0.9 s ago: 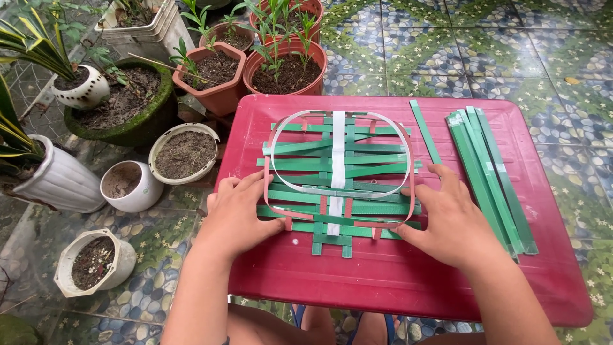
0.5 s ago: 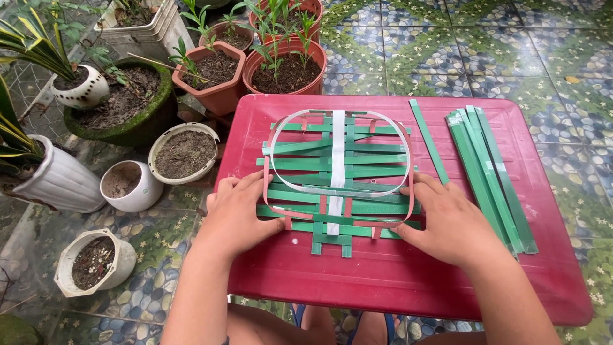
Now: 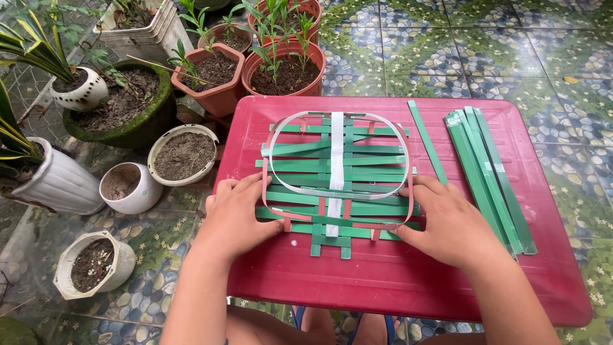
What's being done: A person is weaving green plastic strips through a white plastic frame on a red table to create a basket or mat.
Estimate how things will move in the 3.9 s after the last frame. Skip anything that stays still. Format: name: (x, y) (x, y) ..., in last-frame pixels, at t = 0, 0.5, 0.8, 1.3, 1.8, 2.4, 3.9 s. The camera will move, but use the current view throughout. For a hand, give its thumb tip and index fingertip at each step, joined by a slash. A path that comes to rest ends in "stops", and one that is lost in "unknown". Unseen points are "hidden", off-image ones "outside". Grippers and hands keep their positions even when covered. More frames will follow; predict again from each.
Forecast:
left hand: (290, 225)/(271, 177) (291, 225)/(269, 178) (290, 225)/(269, 180) (290, 225)/(269, 180) (290, 225)/(269, 179) (289, 224)/(264, 166) (278, 153)/(270, 142)
right hand: (395, 227)/(403, 196) (395, 227)/(402, 193) (393, 227)/(404, 192) (394, 227)/(405, 190) (395, 227)/(406, 190) (399, 227)/(405, 192) (433, 195)/(435, 177)

